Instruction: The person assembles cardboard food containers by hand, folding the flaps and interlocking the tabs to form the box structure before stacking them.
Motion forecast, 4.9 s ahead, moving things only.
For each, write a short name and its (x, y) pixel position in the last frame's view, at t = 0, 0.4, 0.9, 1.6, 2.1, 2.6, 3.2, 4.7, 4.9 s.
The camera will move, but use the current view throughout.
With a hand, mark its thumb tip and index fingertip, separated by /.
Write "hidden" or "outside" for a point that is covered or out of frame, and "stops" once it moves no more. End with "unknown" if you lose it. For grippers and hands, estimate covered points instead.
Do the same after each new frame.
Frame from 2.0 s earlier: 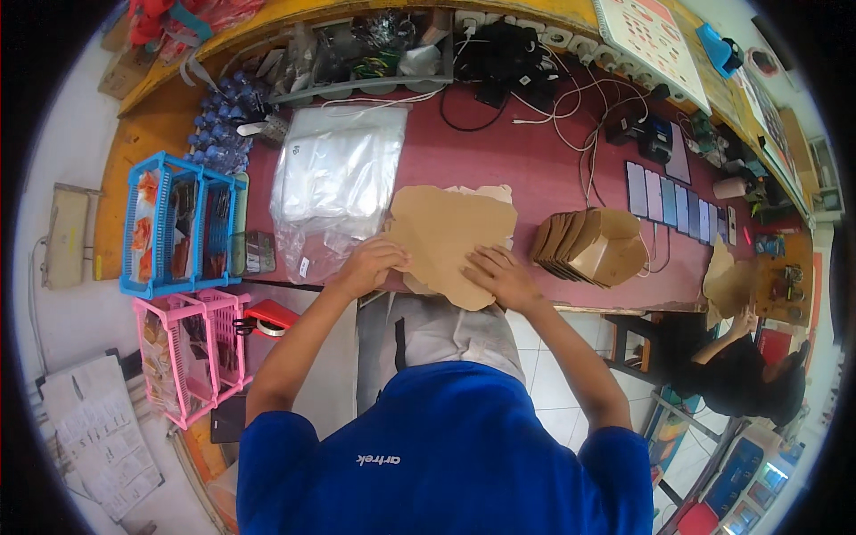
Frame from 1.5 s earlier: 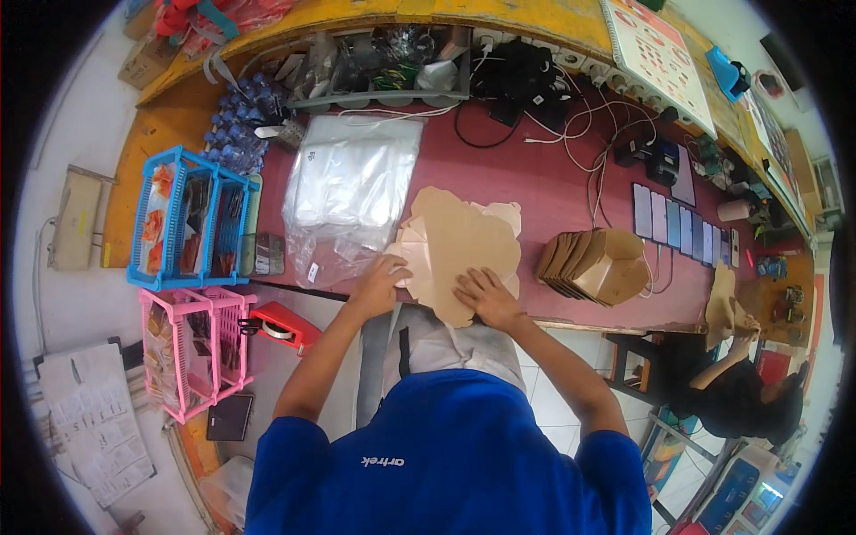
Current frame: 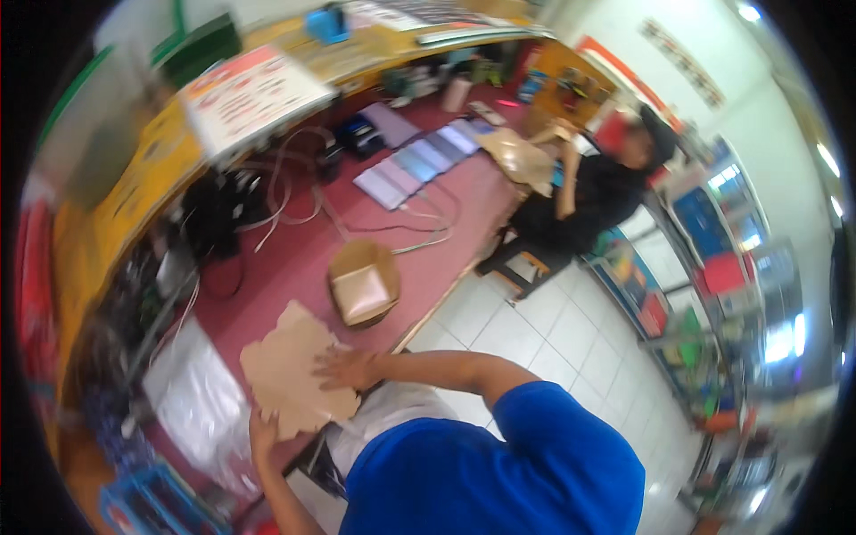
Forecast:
brown cardboard food box blank: (297, 370) (310, 362) (305, 363) (310, 357) (311, 358) (308, 357) (298, 354) stops
left hand: (275, 410)/(265, 398) (275, 393)/(261, 379) (284, 387)/(269, 376) (288, 383)/(273, 376) (281, 392)/(275, 392) (279, 395)/(279, 394) (266, 390)/(253, 377) (310, 378)/(305, 375) (313, 382)/(300, 376)
right hand: (352, 390)/(323, 385) (356, 386)/(331, 380) (359, 381)/(333, 372) (365, 375)/(338, 367) (367, 376)/(337, 368) (365, 376)/(337, 366) (352, 378)/(328, 366) (323, 368)/(321, 355) (318, 370)/(315, 361)

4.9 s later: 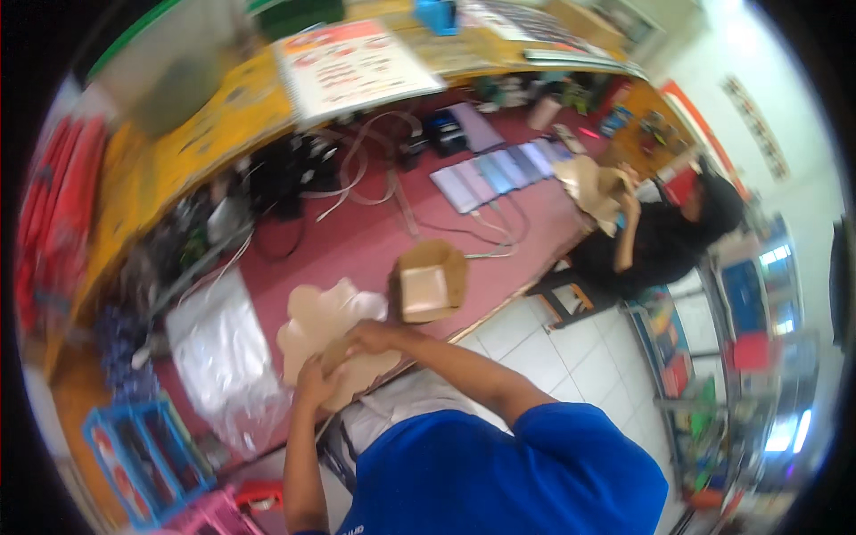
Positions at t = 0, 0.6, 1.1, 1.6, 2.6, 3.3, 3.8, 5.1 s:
left hand: (341, 366)/(329, 357) (338, 359)/(326, 353) (332, 354)/(318, 354) (345, 342)/(333, 338) (339, 383)/(342, 363) (339, 388)/(328, 368) (348, 386)/(338, 357) (344, 396)/(334, 368)
right hand: (348, 356)/(348, 346) (343, 359)/(346, 344) (337, 353)/(347, 339) (346, 342)/(354, 324) (379, 362)/(363, 353) (372, 381)/(351, 364) (377, 356)/(382, 339) (362, 361)/(364, 359)

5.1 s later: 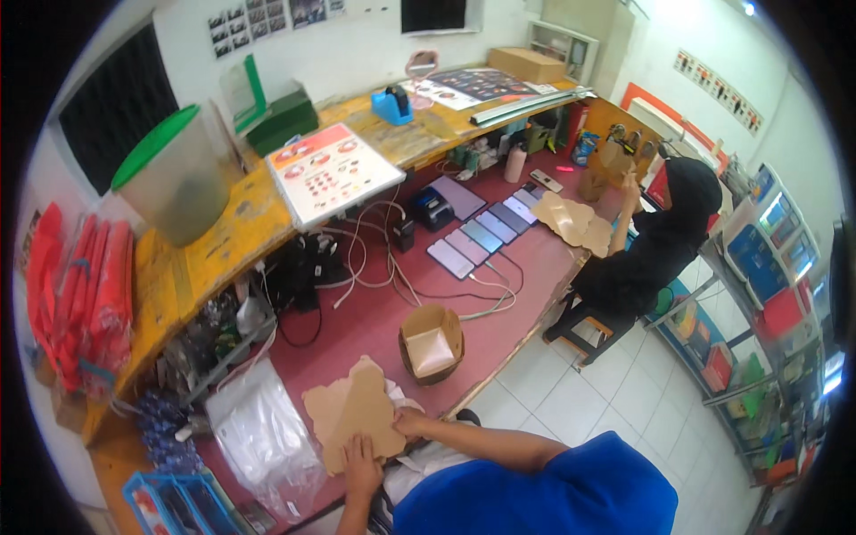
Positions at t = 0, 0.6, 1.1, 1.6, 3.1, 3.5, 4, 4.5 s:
left hand: (380, 460)/(367, 436) (386, 453)/(375, 427) (381, 449)/(367, 420) (381, 444)/(376, 423) (391, 446)/(387, 420) (386, 450)/(384, 425) (390, 459)/(383, 437) (379, 449)/(377, 436)
right hand: (392, 426)/(394, 425) (385, 431)/(385, 431) (381, 425)/(383, 427) (391, 433)/(391, 434) (406, 421)/(406, 428) (414, 435)/(396, 422) (409, 438)/(396, 430) (394, 429)/(385, 425)

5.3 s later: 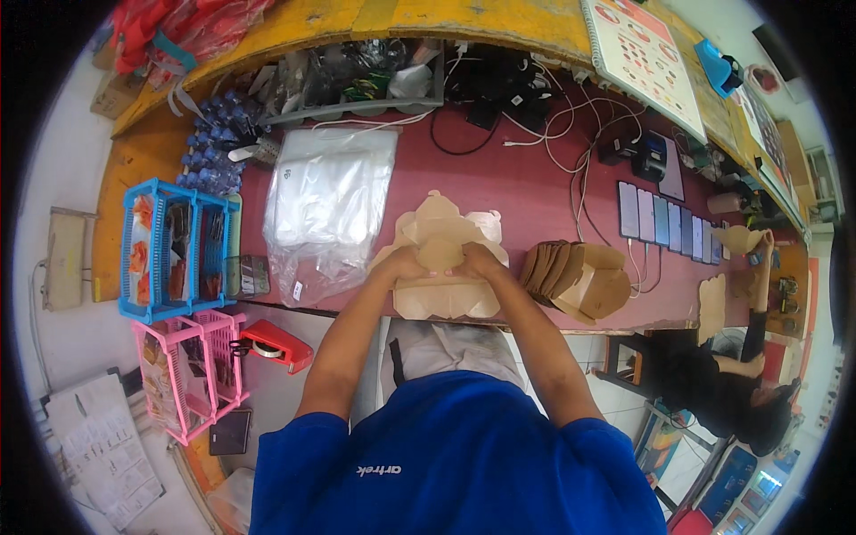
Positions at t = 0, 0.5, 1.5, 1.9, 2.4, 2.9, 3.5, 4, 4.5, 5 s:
brown cardboard food box blank: (439, 247) (447, 261) (440, 261) (441, 265) (435, 264) (435, 263) (436, 264) (435, 258) stops
left hand: (435, 274)/(424, 254) (420, 300)/(435, 288) (390, 285)/(405, 277) (396, 299)/(407, 287) (417, 305)/(426, 284) (435, 313)/(443, 285) (440, 308)/(447, 283) (432, 309)/(440, 287) (440, 272)/(428, 265) (433, 286)/(428, 260)
right hand: (449, 273)/(457, 254) (473, 304)/(466, 291) (474, 305)/(460, 282) (473, 307)/(457, 289) (471, 308)/(454, 286) (475, 308)/(459, 285) (477, 307)/(461, 280) (463, 308)/(451, 287) (446, 274)/(450, 262) (440, 269)/(452, 257)

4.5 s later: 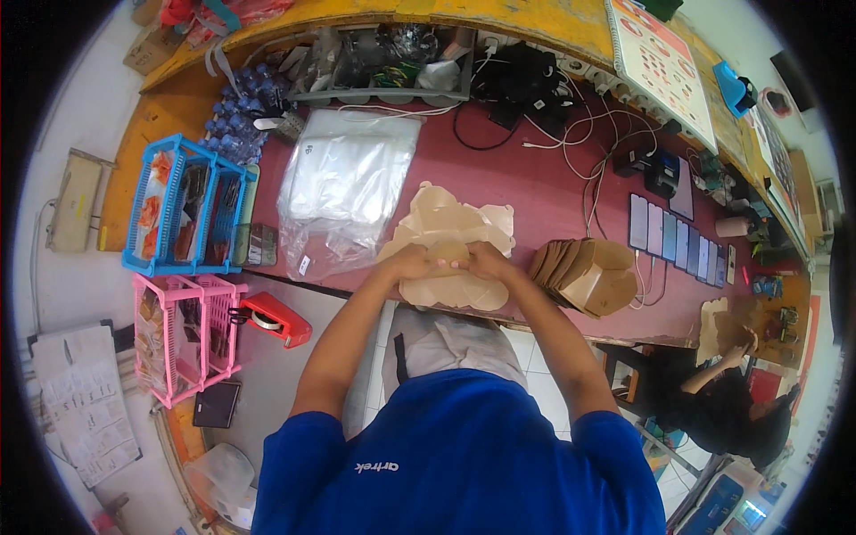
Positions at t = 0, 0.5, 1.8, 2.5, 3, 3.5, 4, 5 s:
brown cardboard food box blank: (441, 241) (441, 241) (444, 242) (444, 249) (473, 321) (536, 288) (529, 265) (457, 286)
left hand: (444, 262)/(433, 255) (437, 275)/(434, 250) (409, 273)/(391, 263) (382, 259)/(391, 244) (410, 286)/(410, 250) (462, 289)/(453, 256) (438, 261)/(473, 220) (410, 317)/(409, 281)
right hand: (451, 264)/(455, 253) (444, 259)/(458, 249) (483, 267)/(495, 262) (511, 290)/(521, 267) (564, 301)/(568, 270) (611, 294)/(615, 275) (505, 351)/(490, 346) (488, 239)/(515, 188)

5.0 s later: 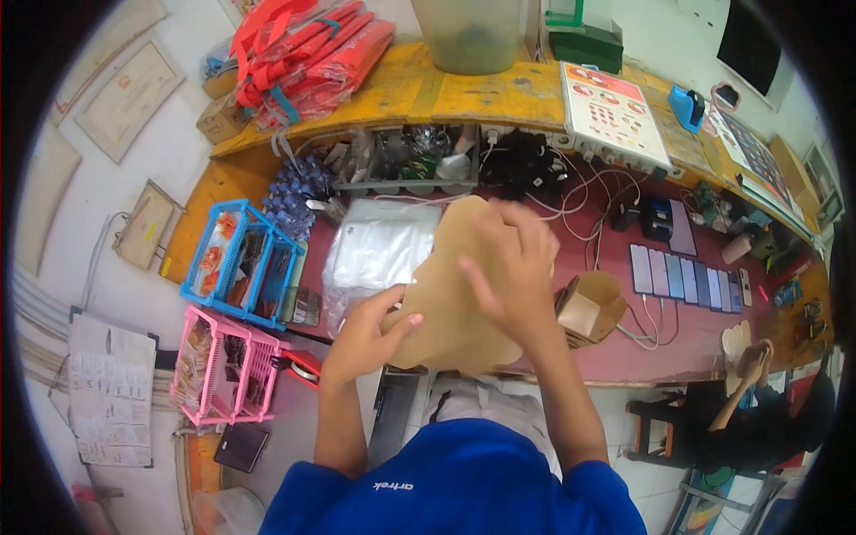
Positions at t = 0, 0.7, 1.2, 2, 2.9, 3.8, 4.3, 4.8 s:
brown cardboard food box blank: (455, 294) (483, 321) (474, 323) (479, 337) (469, 320) (478, 324) (484, 321) (463, 298)
left hand: (422, 324)/(423, 300) (457, 307)/(453, 272) (477, 305)/(473, 274) (474, 316)/(481, 283) (469, 311)/(481, 277) (479, 316)/(482, 278) (489, 316)/(495, 280) (448, 272)/(468, 262)
right hand: (473, 257)/(482, 215) (519, 279)/(520, 279) (517, 287)/(523, 279) (534, 335)/(519, 313) (517, 311)/(515, 298) (520, 310)/(521, 298) (520, 310)/(528, 306) (490, 342)/(506, 315)

